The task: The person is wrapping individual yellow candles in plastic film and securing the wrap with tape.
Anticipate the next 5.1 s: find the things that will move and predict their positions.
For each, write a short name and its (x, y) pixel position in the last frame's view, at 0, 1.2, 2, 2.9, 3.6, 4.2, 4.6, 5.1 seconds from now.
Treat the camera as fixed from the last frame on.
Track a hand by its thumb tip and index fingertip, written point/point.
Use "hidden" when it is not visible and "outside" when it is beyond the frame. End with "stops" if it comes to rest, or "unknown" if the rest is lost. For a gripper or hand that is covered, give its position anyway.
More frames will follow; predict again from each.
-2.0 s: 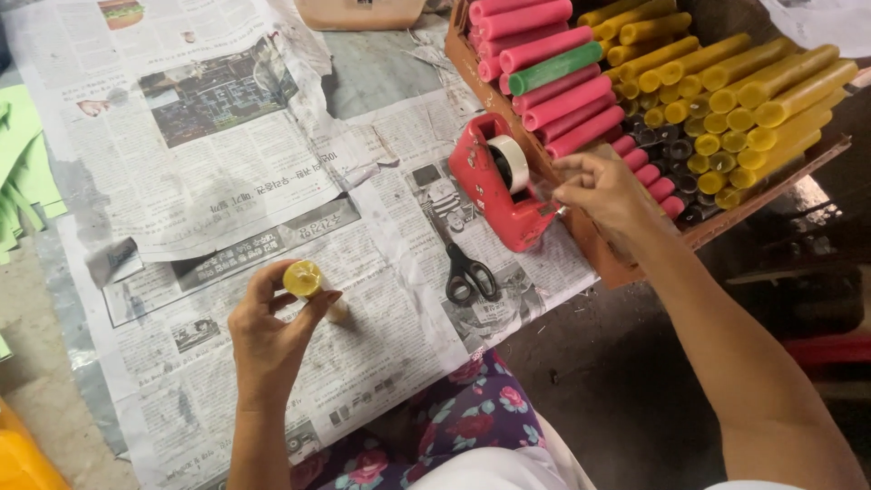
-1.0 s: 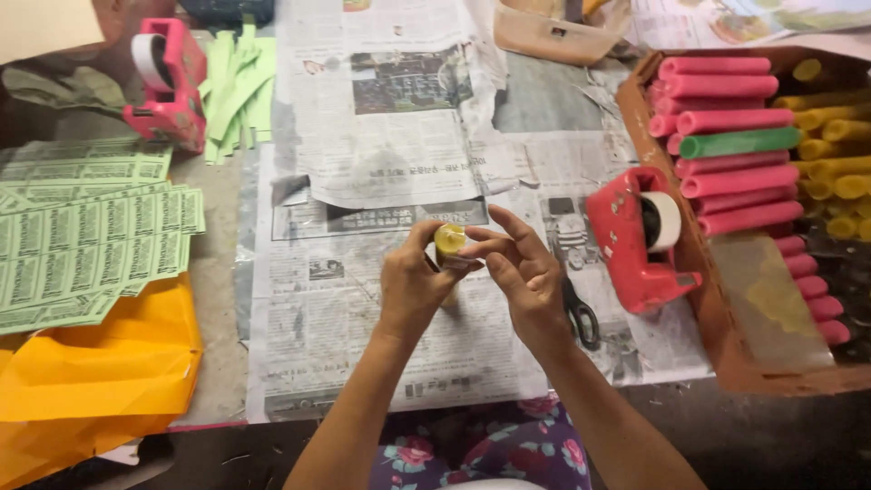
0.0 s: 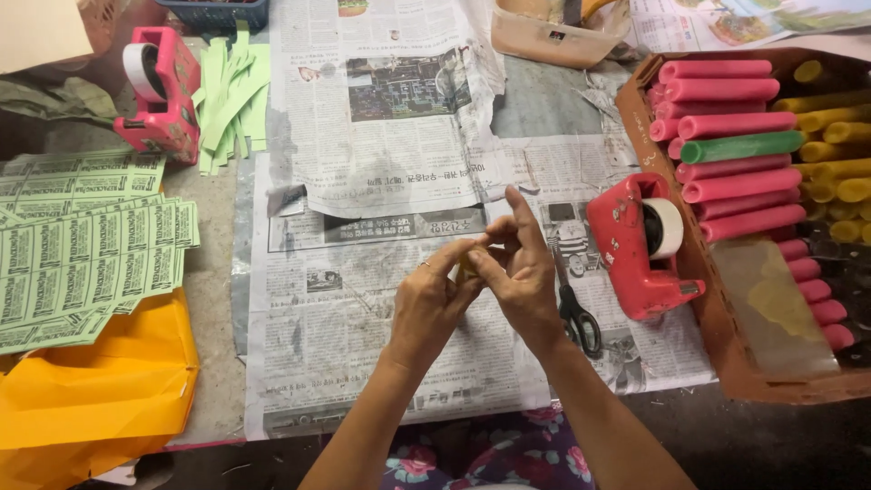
yellow candle wrapped in clear film: (467, 269) (483, 327) (463, 270) (469, 263) (476, 272) (478, 271) (476, 269) (474, 261)
left hand: (487, 281)/(479, 245) (485, 338)/(490, 303) (483, 295)/(453, 237) (483, 277)/(472, 237) (495, 284)/(478, 250) (497, 285)/(479, 248) (493, 281)/(475, 243) (490, 270)/(476, 237)
right hand: (470, 255)/(507, 195) (499, 291)/(476, 301) (453, 292)/(458, 283) (574, 298)/(570, 259) (675, 265)/(674, 265) (692, 261)/(688, 256) (698, 319)/(692, 313) (601, 331)/(597, 319)

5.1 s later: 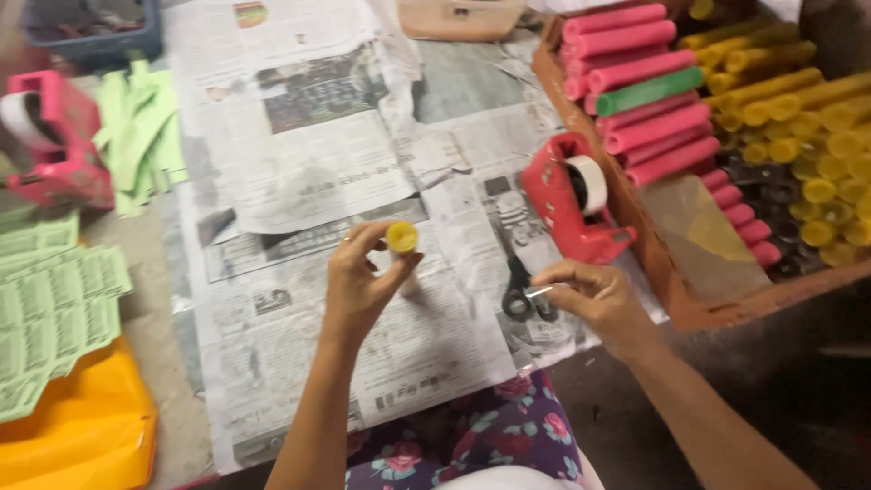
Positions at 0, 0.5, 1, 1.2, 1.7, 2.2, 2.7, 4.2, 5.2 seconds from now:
yellow candle wrapped in clear film: (404, 249) (397, 246) (397, 248) (400, 249) (426, 258) (410, 259) (408, 258) (406, 244) (409, 250)
left hand: (422, 254)/(402, 224) (418, 247)/(397, 213) (410, 246)/(394, 209) (421, 251)/(406, 217) (440, 274)/(410, 227) (422, 274)/(403, 238) (419, 269)/(398, 238) (425, 254)/(398, 220) (425, 255)/(415, 228)
right hand: (542, 292)/(537, 281) (414, 232)/(401, 227) (411, 232)/(399, 226) (405, 237)/(404, 222) (415, 229)/(414, 205) (498, 215)/(493, 198) (614, 222)/(614, 223) (424, 237)/(406, 237) (409, 250)/(412, 226)

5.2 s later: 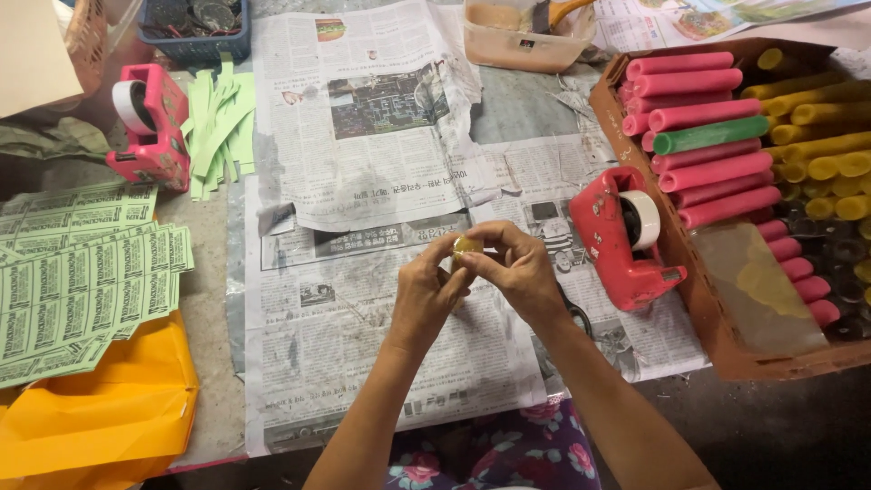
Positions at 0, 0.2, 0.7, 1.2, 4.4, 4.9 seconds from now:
yellow candle wrapped in clear film: (463, 259) (467, 258) (476, 288) (438, 269) (447, 118) (447, 118)
yellow candle: hidden hidden hidden hidden outside (812, 246)
left hand: (478, 265)/(470, 239) (484, 270)/(476, 243) (489, 307)/(452, 249) (458, 280)/(440, 254) (383, 336)/(379, 315) (523, 329)/(510, 280)
right hand: (463, 259)/(468, 236) (464, 252)/(470, 222) (457, 257)/(435, 241) (448, 302)/(451, 269) outside outside

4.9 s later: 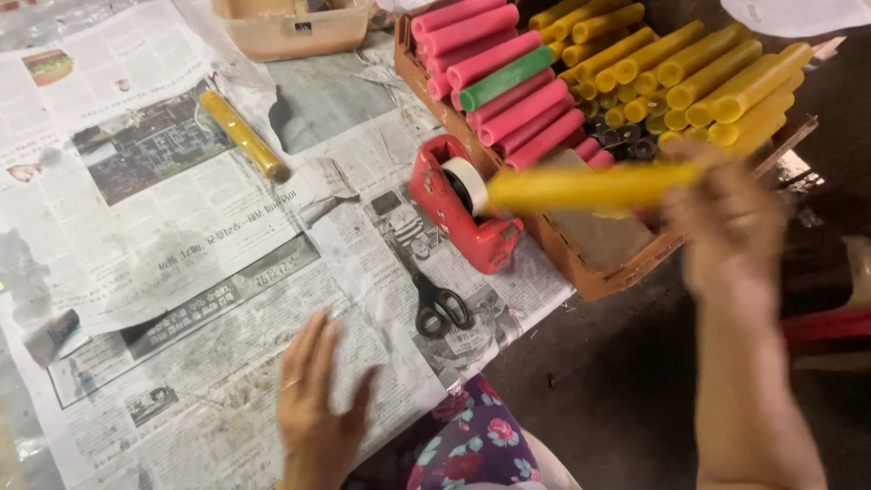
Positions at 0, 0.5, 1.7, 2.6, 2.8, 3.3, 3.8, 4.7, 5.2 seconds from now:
yellow candle: (596, 186) (335, 336) (261, 348) (215, 425) (353, 320) (446, 325) (483, 271) (268, 359) (276, 281)
clear plastic film sheet: hidden (582, 212) (619, 171) hidden hidden hidden (285, 407) (279, 392) (169, 370)
left hand: (376, 365)/(336, 327) (315, 348)/(350, 340) (235, 364)/(274, 352) (257, 471)/(224, 428) (368, 384)/(328, 343) (330, 425)/(321, 343) (344, 483)/(293, 428) (279, 397)/(287, 409) (92, 372)/(101, 375)
right hand: (676, 186)/(675, 156) (583, 188)/(595, 171) (657, 153)/(645, 140) (249, 369)/(235, 293) (319, 286)/(322, 255) (488, 341)/(461, 311) (497, 335)/(461, 299) (318, 364)/(307, 347) (324, 309)/(301, 279)

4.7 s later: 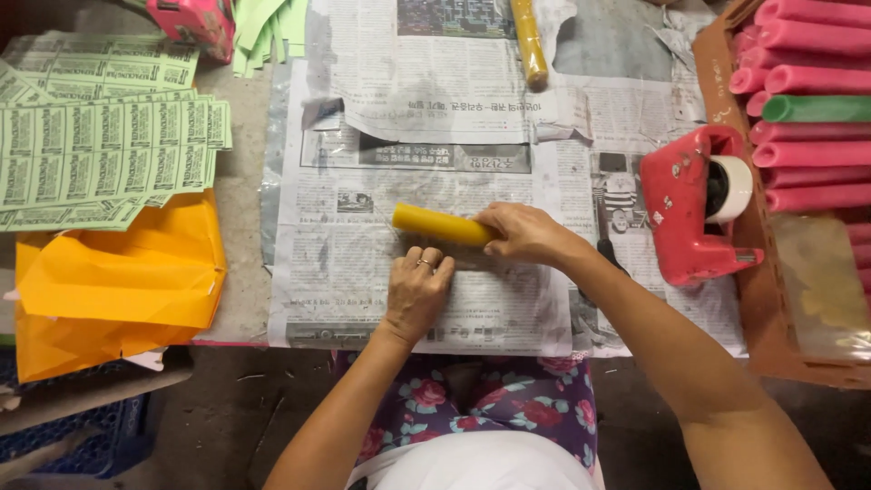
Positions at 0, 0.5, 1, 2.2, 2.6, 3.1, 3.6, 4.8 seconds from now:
yellow candle: (452, 227) (513, 167) (531, 173) (448, 245) (453, 241) (447, 234) (463, 235) (463, 239)
clear plastic film sheet: (442, 259) (392, 185) (450, 205) (445, 217) (455, 214) (448, 214) (464, 222) (464, 224)
left hand: (446, 262)/(445, 275) (354, 151)/(359, 156) (445, 247)/(446, 252) (450, 261)/(452, 271) (453, 247)/(450, 262) (456, 239)/(451, 245) (449, 240)/(449, 232) (445, 245)/(446, 234)
right hand: (487, 257)/(484, 239) (537, 214)/(530, 179) (553, 222)/(546, 184) (481, 252)/(473, 239) (472, 248)/(467, 235) (479, 250)/(472, 229) (526, 220)/(510, 203) (742, 242)/(743, 239)

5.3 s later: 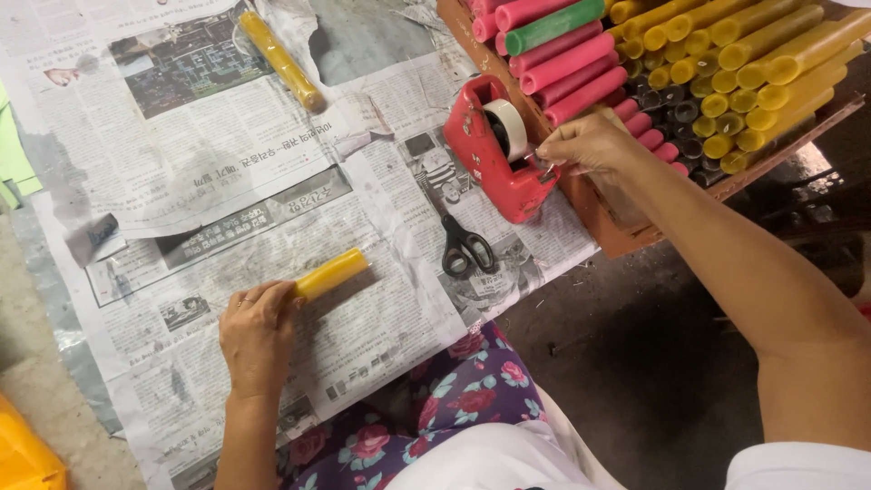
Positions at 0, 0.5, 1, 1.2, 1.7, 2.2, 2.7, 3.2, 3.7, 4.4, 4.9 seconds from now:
yellow candle: (314, 283) (314, 284) (315, 283) (315, 283) (312, 283) (293, 290) (306, 284) (295, 293) (308, 290) (301, 298) (301, 293)
clear plastic film sheet: (308, 269) (307, 271) (310, 269) (310, 270) (305, 270) (287, 279) (299, 272) (288, 281) (300, 275) (299, 283) (300, 283)
left hand: (298, 299)/(292, 289) (298, 301)/(293, 289) (296, 301)/(292, 285) (294, 300)/(291, 287) (298, 295)/(293, 288) (296, 291)/(292, 285) (296, 295)/(291, 287) (279, 307)/(276, 299) (300, 269)/(278, 236) (296, 256)/(294, 252) (296, 278)/(286, 263)
right hand: (544, 157)/(546, 152) (554, 159)/(553, 152) (561, 200)/(561, 196) (552, 211)/(554, 207) (338, 313)/(326, 274) (305, 290)/(295, 247) (317, 261)/(303, 230) (313, 298)/(301, 276) (319, 299)/(311, 274) (317, 287)/(316, 282) (315, 282)/(317, 276)

